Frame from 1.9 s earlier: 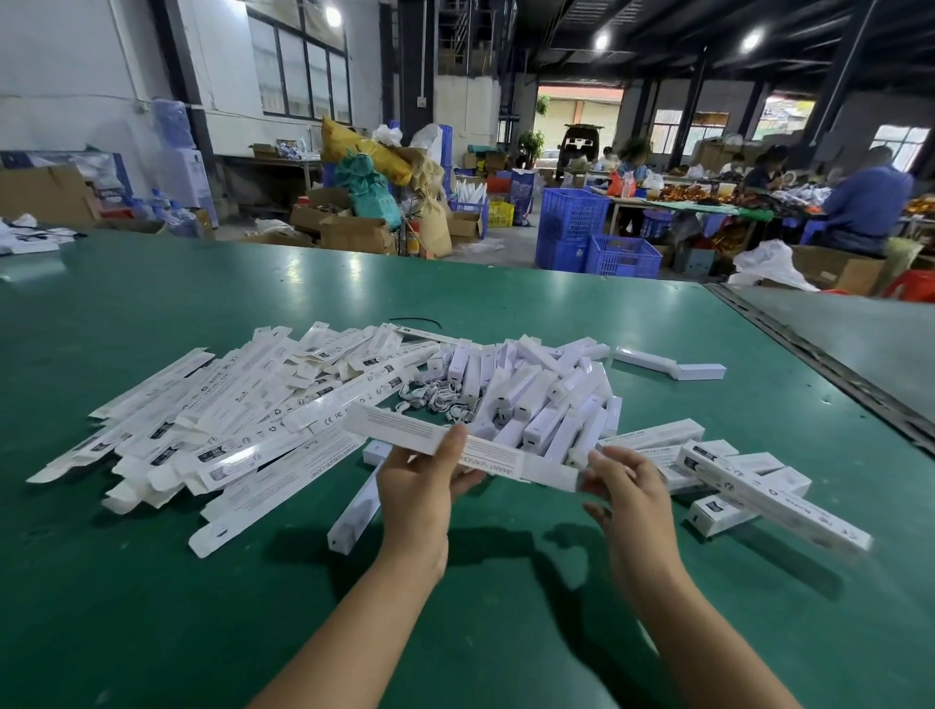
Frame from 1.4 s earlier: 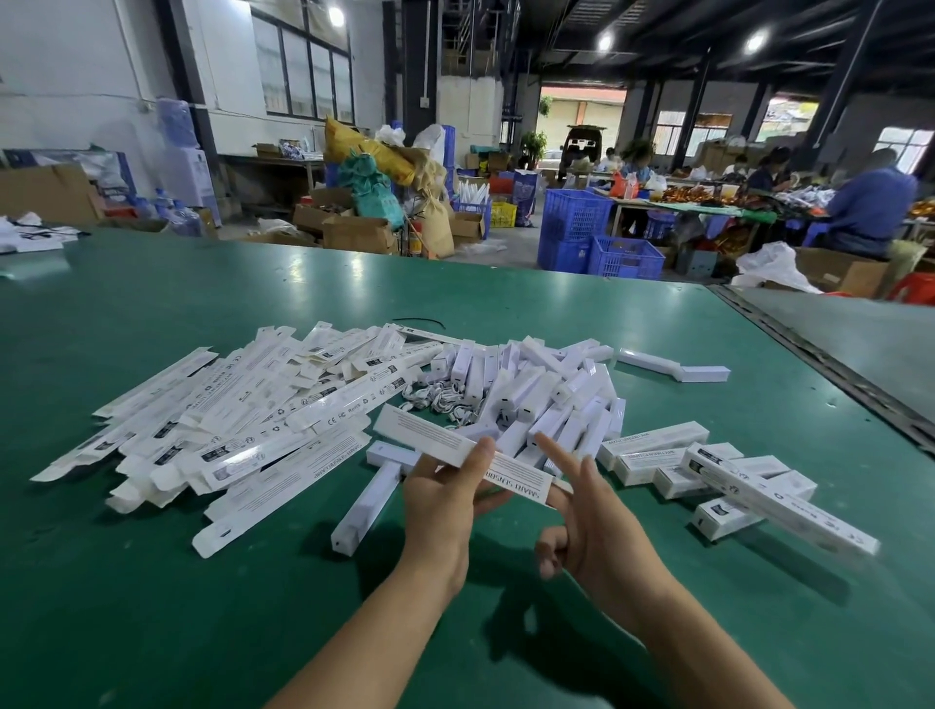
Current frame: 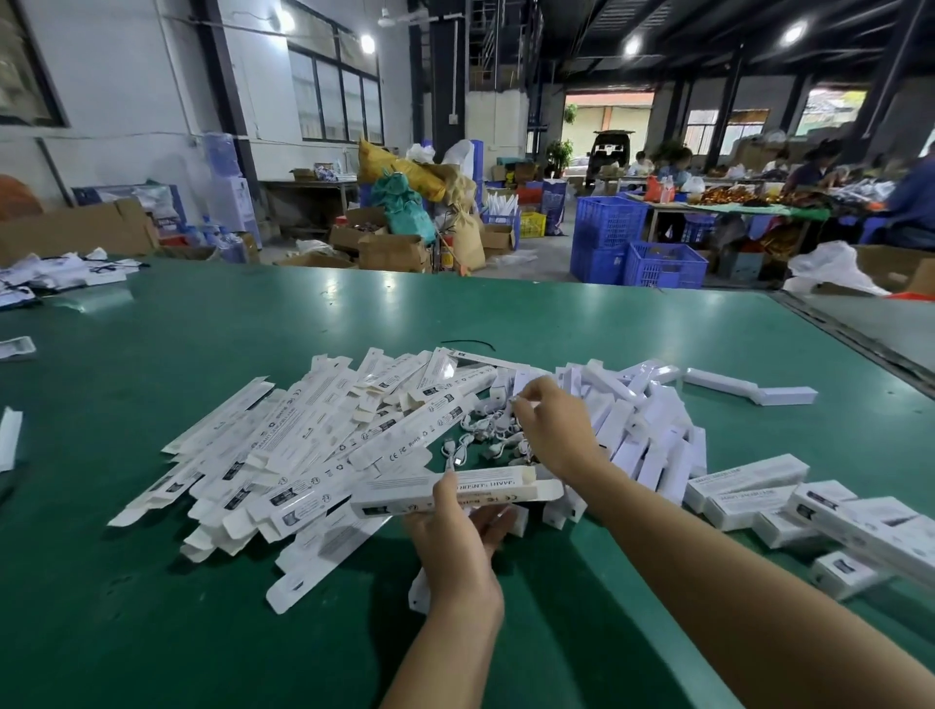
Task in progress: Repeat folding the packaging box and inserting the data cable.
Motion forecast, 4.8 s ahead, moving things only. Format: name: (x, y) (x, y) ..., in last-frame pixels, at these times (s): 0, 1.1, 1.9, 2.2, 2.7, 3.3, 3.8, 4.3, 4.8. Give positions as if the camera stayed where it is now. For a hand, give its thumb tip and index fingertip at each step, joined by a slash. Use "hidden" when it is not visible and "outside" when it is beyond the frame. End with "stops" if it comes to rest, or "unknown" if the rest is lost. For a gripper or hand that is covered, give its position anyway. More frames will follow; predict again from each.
long white packaging box: (444, 491) (578, 522) (599, 531) (555, 500) (513, 476) (532, 481) (544, 486) (554, 496) (567, 502)
coiled white data cable: (517, 405) (633, 523) (652, 526) (654, 506) (622, 521) (625, 536) (633, 541) hidden hidden
left hand: (451, 473)/(444, 474) (586, 501)/(597, 503) (608, 513)/(620, 515) (560, 484)/(568, 480) (526, 470)/(516, 464) (554, 481)/(541, 470) (561, 483)/(561, 480) (574, 494)/(581, 489) (587, 498)/(528, 459)
right hand: (520, 397)/(521, 405) (654, 525)/(655, 512) (621, 525)/(645, 502) (644, 520)/(663, 476) (618, 543)/(625, 517) (623, 547)/(625, 540) (625, 545)/(640, 533) (623, 550)/(623, 540) (626, 559)/(623, 552)

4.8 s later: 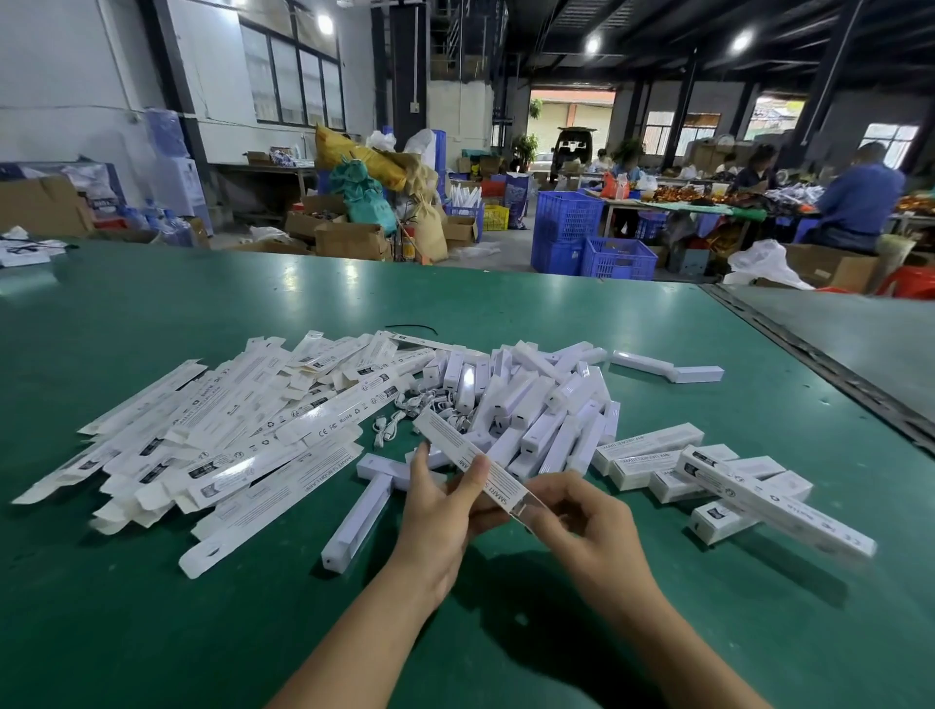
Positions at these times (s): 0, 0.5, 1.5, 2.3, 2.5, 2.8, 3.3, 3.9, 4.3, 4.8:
long white packaging box: (473, 463) (492, 453) (505, 448) (490, 445) (480, 450) (488, 453) (491, 452) (506, 455) (514, 457) (522, 444)
left hand: (490, 458)/(446, 428) (512, 467)/(474, 413) (535, 495)/(529, 441) (517, 487)/(527, 462) (517, 491)/(517, 463) (516, 482)/(529, 460) (530, 493)/(525, 446) (543, 518)/(536, 461) (539, 512)/(540, 471) (524, 480)/(540, 456)
right hand: (521, 511)/(518, 504) (525, 501)/(539, 511) (528, 505)/(537, 505) (521, 508)/(522, 492) (522, 511)/(520, 493) (531, 502)/(539, 475) (537, 495)/(529, 480) (524, 509)/(529, 486) (524, 515)/(533, 487) (529, 494)/(529, 472)

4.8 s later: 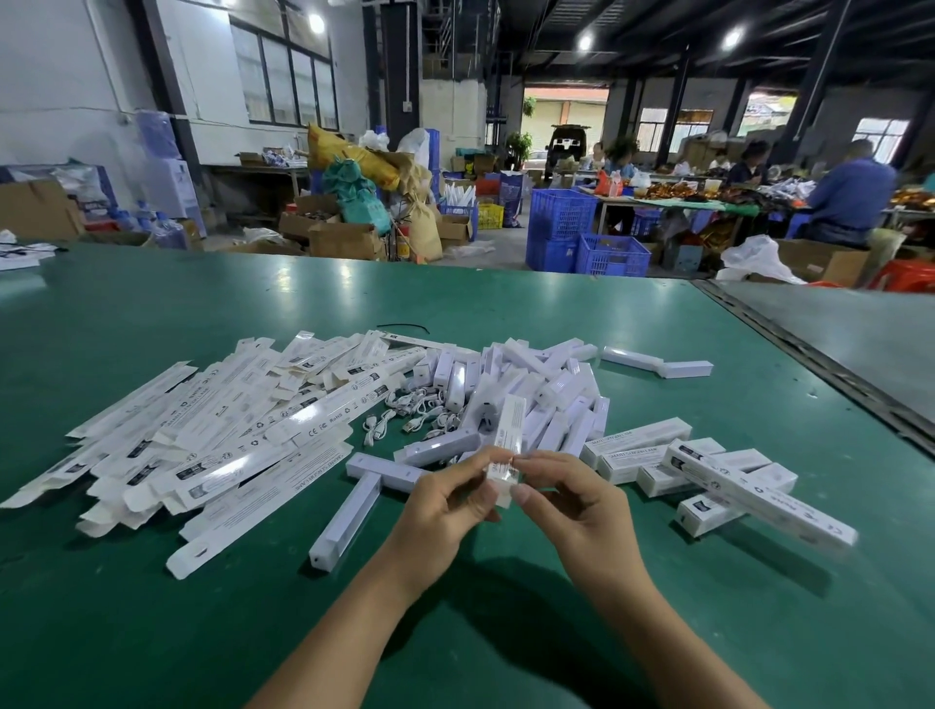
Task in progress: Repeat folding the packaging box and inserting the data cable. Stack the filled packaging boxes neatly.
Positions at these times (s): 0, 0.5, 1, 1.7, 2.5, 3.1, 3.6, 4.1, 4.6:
long white packaging box: (507, 440) (541, 445) (668, 475) (716, 439) (836, 495) (798, 517) (801, 504) (791, 482) (792, 477)
long white packaging box: (760, 494) (760, 494) (760, 494) (760, 494) (760, 494) (737, 507) (751, 497) (745, 477) (752, 472)
long white packaging box: (736, 498) (736, 498) (736, 498) (736, 498) (736, 498) (763, 501) (780, 502) (769, 476) (772, 472)
long white packaging box: (703, 471) (703, 471) (703, 471) (703, 471) (703, 471) (729, 482) (723, 482) (723, 466) (732, 466)
long white packaging box: (659, 458) (659, 458) (659, 458) (659, 458) (659, 458) (686, 458) (695, 489) (695, 486) (703, 479)
long white packaging box: (637, 439) (637, 439) (637, 439) (637, 439) (637, 439) (654, 437) (669, 475) (670, 481) (677, 474)
left hand: (509, 476)/(525, 452) (483, 472)/(511, 460) (516, 519)/(522, 477) (517, 523)/(525, 505) (544, 522)/(552, 512) (660, 476)/(624, 430) (699, 501)/(658, 520) (709, 544)/(674, 491) (707, 534)/(682, 476)
right hand: (514, 489)/(514, 467) (526, 457)/(513, 467) (611, 464)/(600, 461) (695, 459)/(703, 492) (791, 508)/(834, 501) (745, 525)/(791, 510) (774, 480)/(818, 507) (727, 490)/(735, 484) (733, 491)/(736, 485)

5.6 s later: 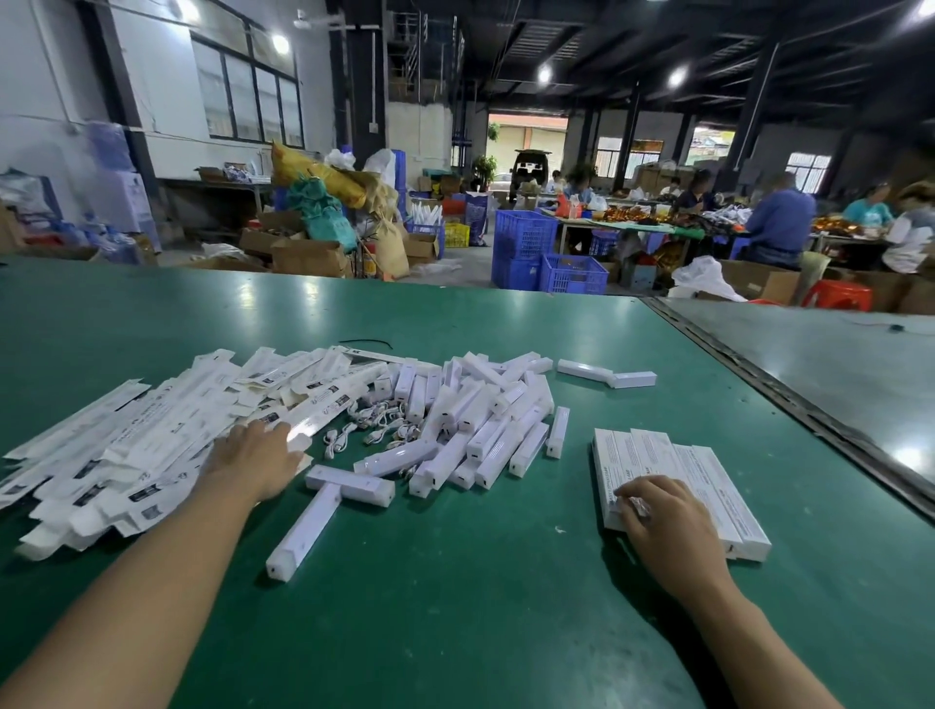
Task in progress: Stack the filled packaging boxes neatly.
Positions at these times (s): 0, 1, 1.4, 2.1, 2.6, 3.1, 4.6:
white printed folding carton: (314, 412) (406, 356) (541, 469) (516, 487) (529, 512) (436, 450) (458, 443)
left hand: (296, 451)/(281, 427) (360, 395)/(371, 388) (494, 513)/(490, 505) (534, 517)/(534, 503) (527, 539)/(536, 539) (439, 469)/(470, 475) (470, 497)/(474, 458)
right hand: (621, 506)/(617, 499) (623, 516)/(618, 508) (573, 478)/(547, 466) (511, 455)/(495, 477) (528, 461)/(521, 457) (488, 521)/(478, 491) (482, 541)/(478, 518)

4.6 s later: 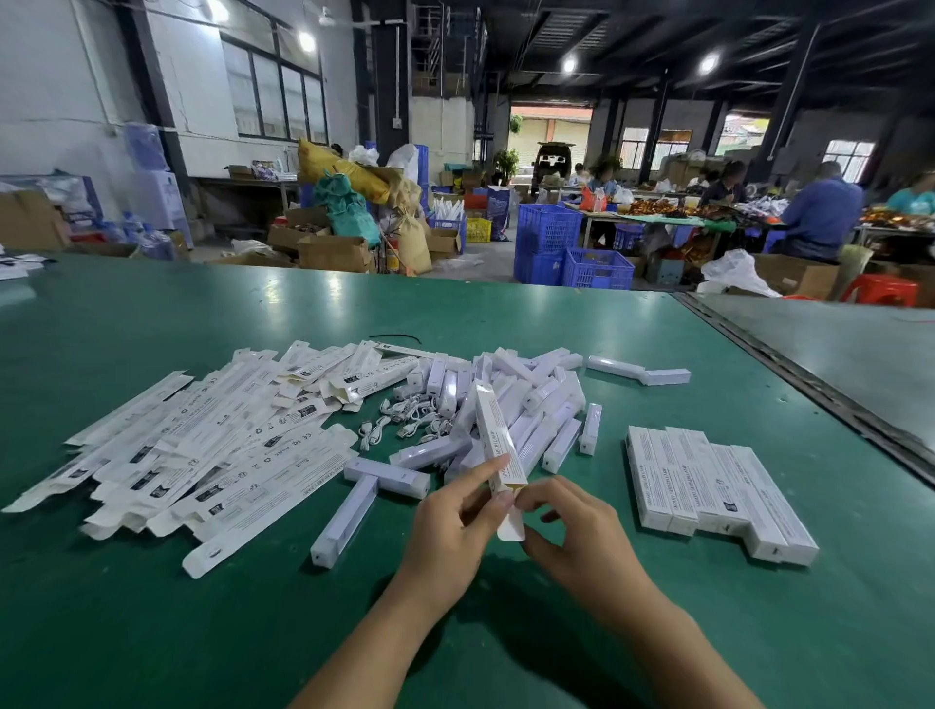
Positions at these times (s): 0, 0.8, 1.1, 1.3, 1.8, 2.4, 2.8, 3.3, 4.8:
white printed folding carton: (498, 437) (488, 445) (482, 441) (482, 441) (490, 439) (520, 468) (475, 470) (348, 453) (337, 448)
left hand: (510, 491)/(514, 452) (516, 505)/(519, 463) (515, 502)/(512, 460) (512, 504)/(507, 459) (521, 499)/(517, 466) (458, 454)/(490, 459) (500, 482)/(500, 474) (348, 443)/(362, 452) (344, 432)/(366, 458)
right hand: (521, 534)/(518, 512) (522, 501)/(520, 481) (523, 504)/(518, 492) (522, 506)/(517, 494) (521, 508)/(520, 500) (553, 503)/(550, 449) (496, 510)/(500, 460) (454, 419)/(427, 418) (500, 447)/(502, 429)

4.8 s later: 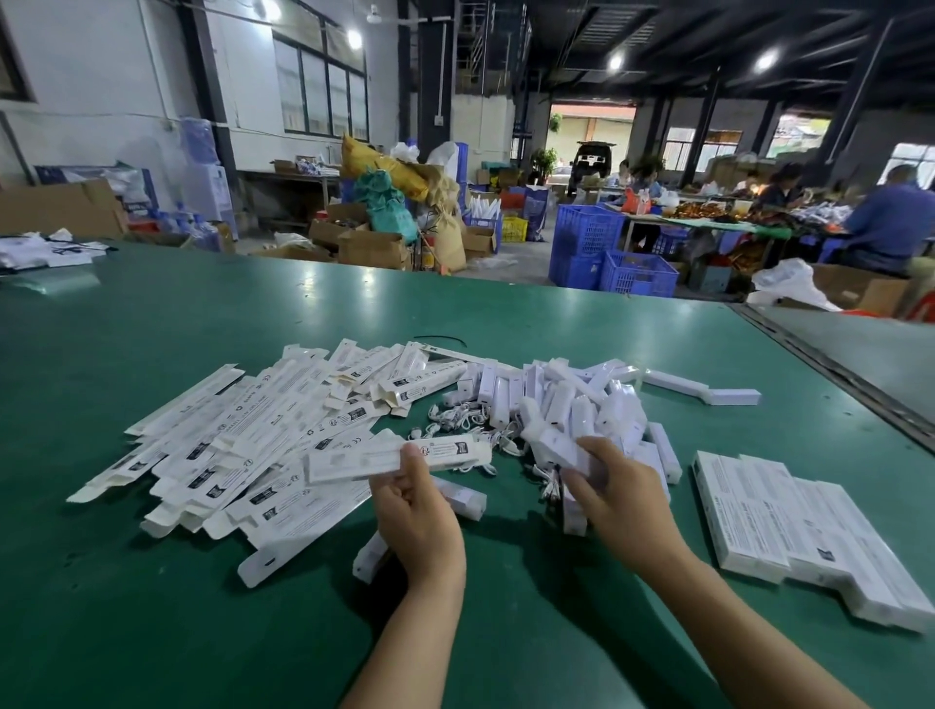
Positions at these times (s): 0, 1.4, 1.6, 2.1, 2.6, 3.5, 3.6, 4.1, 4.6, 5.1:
white printed folding carton: (394, 459) (463, 476) (466, 477) (431, 468) (423, 470) (409, 470) (409, 472) (412, 474) stops
white LED light bar: (564, 450) (576, 493) (556, 499) hidden hidden hidden hidden hidden hidden hidden
coiled white data cable: hidden hidden hidden hidden hidden (555, 561) (567, 563) (549, 528) (542, 555) (546, 555)
left hand: (403, 444)/(422, 471) (464, 462)/(473, 463) (467, 461)/(473, 461) (434, 454)/(442, 467) (420, 456)/(430, 473) (412, 454)/(419, 469) (412, 455)/(416, 469) (412, 457)/(416, 469) (418, 456)/(424, 471) (420, 455)/(425, 469)
right hand: (565, 470)/(568, 450) (569, 509)/(600, 477) (563, 502)/(577, 459) (569, 469)/(557, 463) (517, 500)/(545, 460) (567, 547)/(546, 543) (580, 549)/(549, 539) (554, 568)/(563, 534) (559, 542)/(534, 530) (526, 551)/(526, 536)

